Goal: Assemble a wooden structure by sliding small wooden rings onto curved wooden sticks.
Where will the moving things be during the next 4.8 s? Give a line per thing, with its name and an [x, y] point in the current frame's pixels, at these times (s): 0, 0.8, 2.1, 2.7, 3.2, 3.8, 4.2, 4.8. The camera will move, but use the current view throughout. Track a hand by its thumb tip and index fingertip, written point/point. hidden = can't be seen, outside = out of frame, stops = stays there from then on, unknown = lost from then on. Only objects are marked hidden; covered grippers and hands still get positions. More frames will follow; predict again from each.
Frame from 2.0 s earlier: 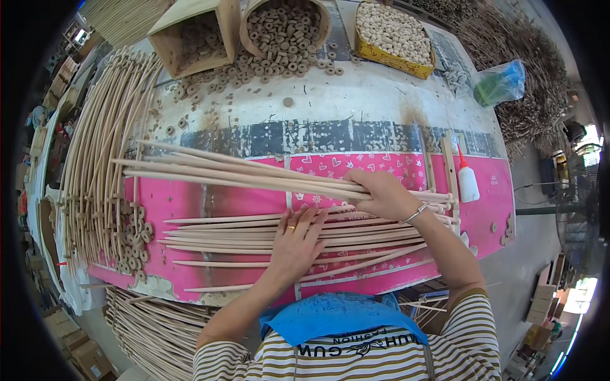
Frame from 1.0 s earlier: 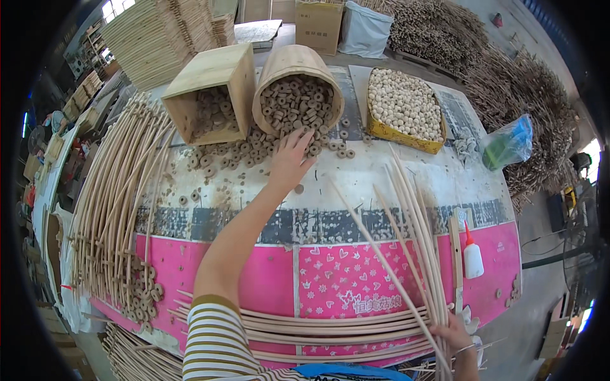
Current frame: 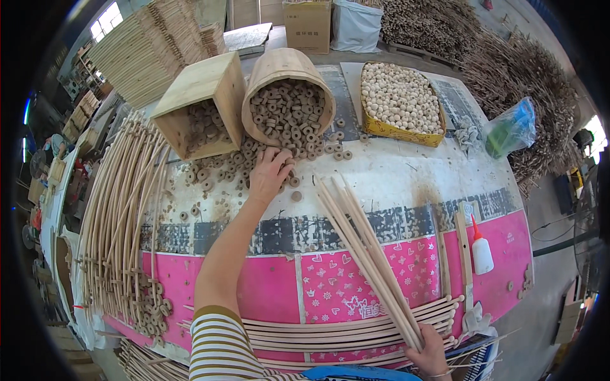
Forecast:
bundle of wooden sticks: [374, 267] [381, 247] [370, 229] [275, 185] [311, 196] [325, 234] [328, 236] [305, 221]
handful of wooden rings: [276, 164] [263, 175] [252, 194] [229, 237] [208, 211] [210, 203] [209, 210] [236, 235]
wooden stick with ball end: hidden [359, 273] [325, 274] [303, 262] [251, 301] stops
left hand: [290, 167]/[289, 158] [257, 158]/[266, 159] [252, 175]/[258, 169] [234, 220]/[238, 218] [196, 197]/[204, 192] [196, 187]/[204, 186] [198, 188]/[204, 185] [229, 214]/[238, 208]
right hand: [407, 349]/[416, 325] [407, 344]/[406, 320] [405, 336]/[402, 313] [364, 245]/[354, 228] [386, 271]/[372, 245] [393, 297]/[386, 273] [392, 298]/[386, 275] [361, 278]/[356, 255]

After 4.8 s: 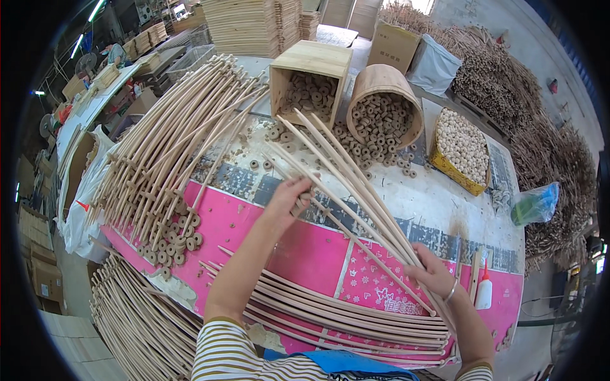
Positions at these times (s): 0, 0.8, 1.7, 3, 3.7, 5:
bundle of wooden sticks: [374, 210] [364, 190] [362, 202] [358, 180] [340, 192] [336, 192]
handful of wooden rings: [301, 200] [246, 200] [248, 195] [277, 228] [242, 156] [229, 167]
left hand: [307, 179]/[314, 178] [244, 182]/[252, 179] [249, 176]/[249, 168] [286, 219]/[292, 217] [236, 138]/[241, 134] [220, 152]/[232, 151]
right hand: [404, 270]/[402, 252] [396, 257]/[401, 233] [396, 266]/[402, 241] [385, 238]/[390, 214] [380, 251]/[384, 224] [379, 252]/[383, 226]

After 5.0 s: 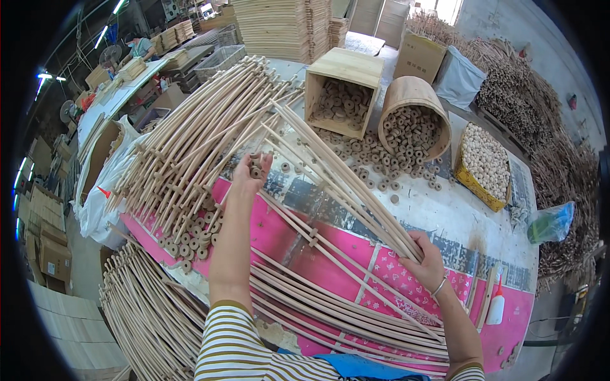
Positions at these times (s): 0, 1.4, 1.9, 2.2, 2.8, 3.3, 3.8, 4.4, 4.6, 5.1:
bundle of wooden sticks: [362, 200] [371, 213] [368, 207] [371, 208] [367, 202] [382, 183] [375, 199] [360, 213] [360, 213] [366, 197]
handful of wooden rings: [255, 168] [241, 165] [259, 174] [260, 173] [295, 201] [268, 194] [276, 157] [267, 150] [267, 151] [311, 201]
left hand: [247, 152]/[259, 152] [250, 149]/[260, 145] [265, 155]/[275, 151] [262, 153]/[273, 147] [304, 187]/[311, 183] [280, 180]/[285, 188] [273, 137]/[283, 136] [264, 129]/[269, 135] [266, 130]/[270, 136] [326, 184]/[327, 189]
right hand: [400, 261]/[406, 236] [414, 272]/[412, 250] [410, 266]/[409, 246] [413, 266]/[412, 247] [399, 256]/[399, 235] [405, 247]/[407, 223] [402, 256]/[402, 234] [397, 271]/[398, 249] [398, 271]/[399, 248] [396, 250]/[395, 233]

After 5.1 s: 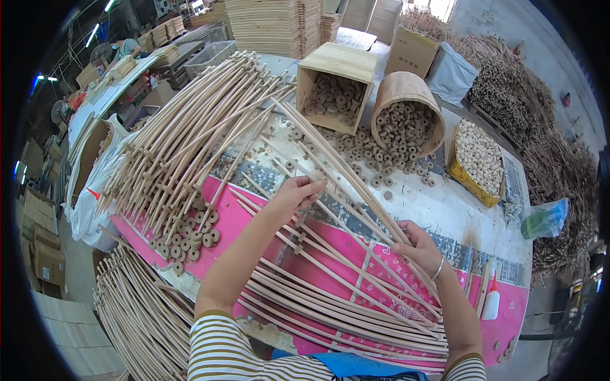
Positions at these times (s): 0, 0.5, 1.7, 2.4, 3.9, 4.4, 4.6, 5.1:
bundle of wooden sticks: [360, 193] [365, 207] [350, 201] [343, 192] [370, 217] [375, 209] [373, 234] [379, 233]
handful of wooden rings: [305, 198] [264, 165] [264, 163] [315, 204] [260, 173] hidden hidden hidden
left hand: [320, 180]/[320, 186] [266, 150]/[273, 149] [266, 144]/[274, 142] [322, 187]/[326, 191] [261, 153]/[270, 155] [303, 174]/[304, 181] [284, 137]/[282, 133] [291, 157]/[291, 155]
right hand: [391, 247]/[390, 230] [393, 242]/[392, 233] [403, 249]/[397, 243] [387, 236]/[382, 229] [413, 254]/[414, 246] [408, 245]/[411, 237] [402, 258]/[404, 251] [418, 261]/[417, 256]

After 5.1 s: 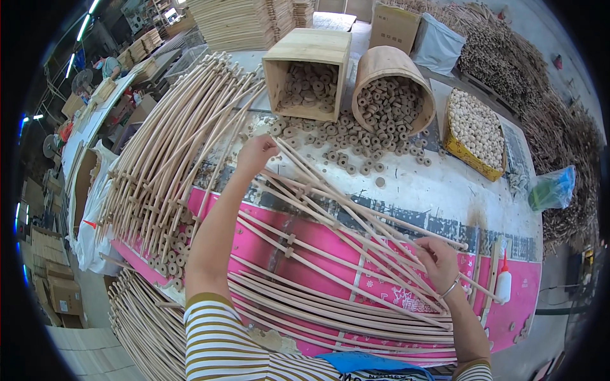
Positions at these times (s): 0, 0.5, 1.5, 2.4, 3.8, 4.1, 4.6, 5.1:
wooden stick with ball end: [381, 225] [390, 225] [383, 229] [380, 261] stops
handful of wooden rings: hidden hidden hidden hidden [362, 167] [348, 154] [372, 152] [361, 151]
left hand: [278, 154]/[277, 151] [279, 147]/[285, 148] [329, 190]/[330, 179] [259, 154]/[258, 153] [355, 178]/[355, 162] [351, 139]/[351, 140] [358, 127]/[378, 139] [358, 133]/[369, 130]
right hand: [421, 250]/[420, 246] [418, 248]/[417, 242] [400, 243]/[399, 237] [384, 195]/[383, 175] [366, 176]/[371, 161] [381, 172]/[386, 159] [373, 161]/[376, 129] [403, 152]/[413, 133]

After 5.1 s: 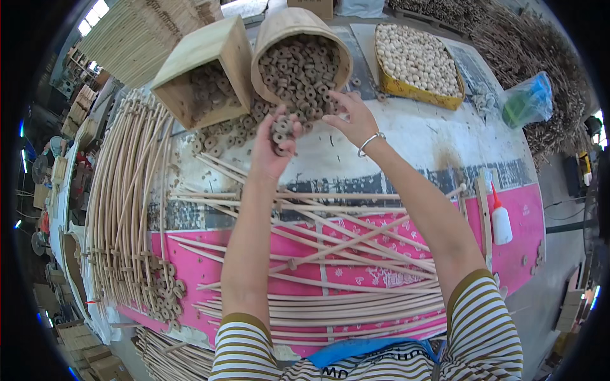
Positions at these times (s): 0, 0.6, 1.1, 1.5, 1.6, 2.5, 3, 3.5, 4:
wooden stick with ball end: [338, 248] [338, 248] [328, 243] [326, 254] [324, 259] [322, 254] stops
handful of wooden rings: [281, 132] [178, 209] [185, 263] [249, 280] [262, 286] [228, 285] [203, 289] [214, 279] [208, 234]
bundle of wooden sticks: [329, 302] [329, 302] [329, 302] [329, 302] [329, 302] [333, 298] [330, 300] [321, 218] [311, 225]
left hand: [270, 115]/[282, 107] [163, 196]/[174, 176] [168, 253]/[176, 231] [236, 264]/[252, 252] [252, 269]/[269, 259] [213, 275]/[225, 256] [188, 284]/[192, 262] [197, 270]/[203, 250] [191, 226]/[199, 217]
right hand: [327, 115]/[331, 90] [337, 270]/[323, 222] [332, 276]/[323, 231] [341, 255]/[326, 228] [345, 259]/[326, 235] [382, 308]/[377, 286] [384, 305]/[382, 293] [388, 250]/[387, 235] [407, 291]/[408, 283]

